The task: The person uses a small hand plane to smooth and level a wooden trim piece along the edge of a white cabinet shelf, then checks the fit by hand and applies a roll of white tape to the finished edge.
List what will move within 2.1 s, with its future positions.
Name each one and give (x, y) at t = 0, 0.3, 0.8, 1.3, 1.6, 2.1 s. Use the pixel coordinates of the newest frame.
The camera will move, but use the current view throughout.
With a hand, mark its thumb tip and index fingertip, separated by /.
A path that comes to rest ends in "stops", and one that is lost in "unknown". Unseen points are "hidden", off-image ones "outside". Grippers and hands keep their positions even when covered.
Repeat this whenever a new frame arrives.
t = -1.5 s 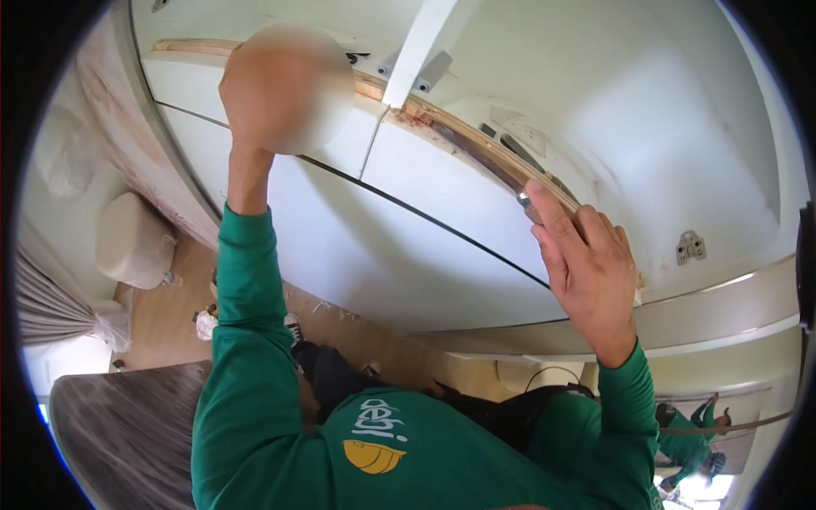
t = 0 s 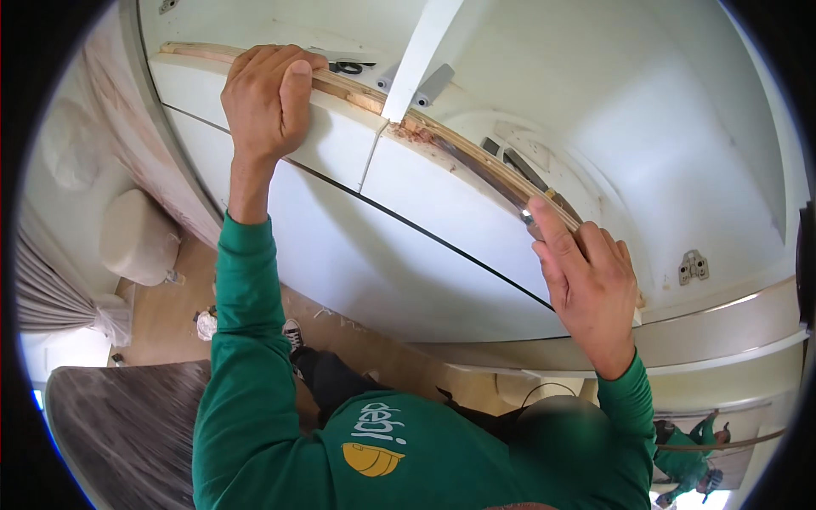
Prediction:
metal chisel with dark handle: (513, 196) (501, 186) (528, 201) (526, 211) (516, 210) (520, 204)
right hand: (537, 251)/(530, 200) (532, 233)/(524, 180) (559, 254)/(554, 201) (551, 263)/(549, 209) (543, 263)/(543, 209) (542, 251)/(537, 201)

